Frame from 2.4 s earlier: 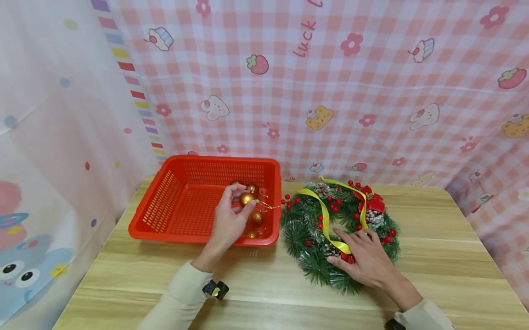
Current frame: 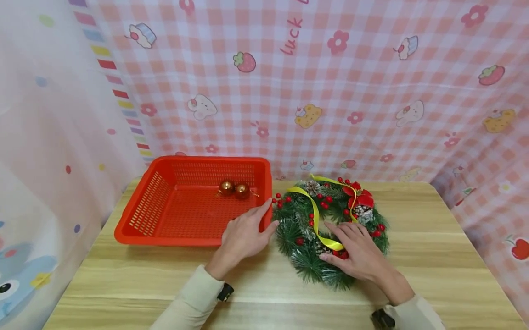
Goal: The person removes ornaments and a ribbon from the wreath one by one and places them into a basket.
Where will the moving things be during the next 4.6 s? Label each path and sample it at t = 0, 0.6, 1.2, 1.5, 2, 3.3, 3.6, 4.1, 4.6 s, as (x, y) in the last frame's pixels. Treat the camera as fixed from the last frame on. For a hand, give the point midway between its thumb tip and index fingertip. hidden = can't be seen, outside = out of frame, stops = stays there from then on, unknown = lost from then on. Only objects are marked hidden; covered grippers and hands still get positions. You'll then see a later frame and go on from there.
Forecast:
yellow satin ribbon: (329, 243) (329, 243) (329, 243) (329, 243) (329, 243) (330, 229) (313, 218) (305, 200) (298, 188)
left hand: (274, 208) (273, 208) (274, 208) (274, 208) (297, 210) (326, 220) (315, 215) (305, 199) (292, 183)
right hand: (320, 235) (360, 206) stops

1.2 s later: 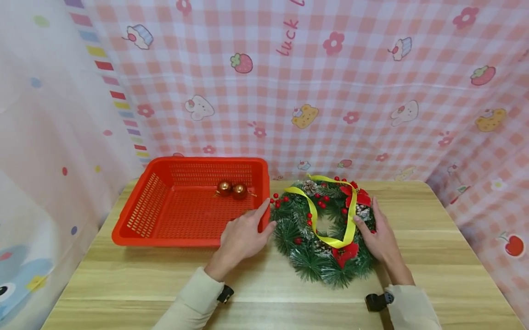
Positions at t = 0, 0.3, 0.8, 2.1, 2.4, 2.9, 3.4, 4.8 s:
yellow satin ribbon: (331, 241) (331, 241) (331, 241) (327, 228) (311, 217) (302, 200) (295, 187) (165, 155)
left hand: (272, 208) (271, 208) (294, 209) (323, 219) (312, 214) (303, 198) (290, 182) (151, 145)

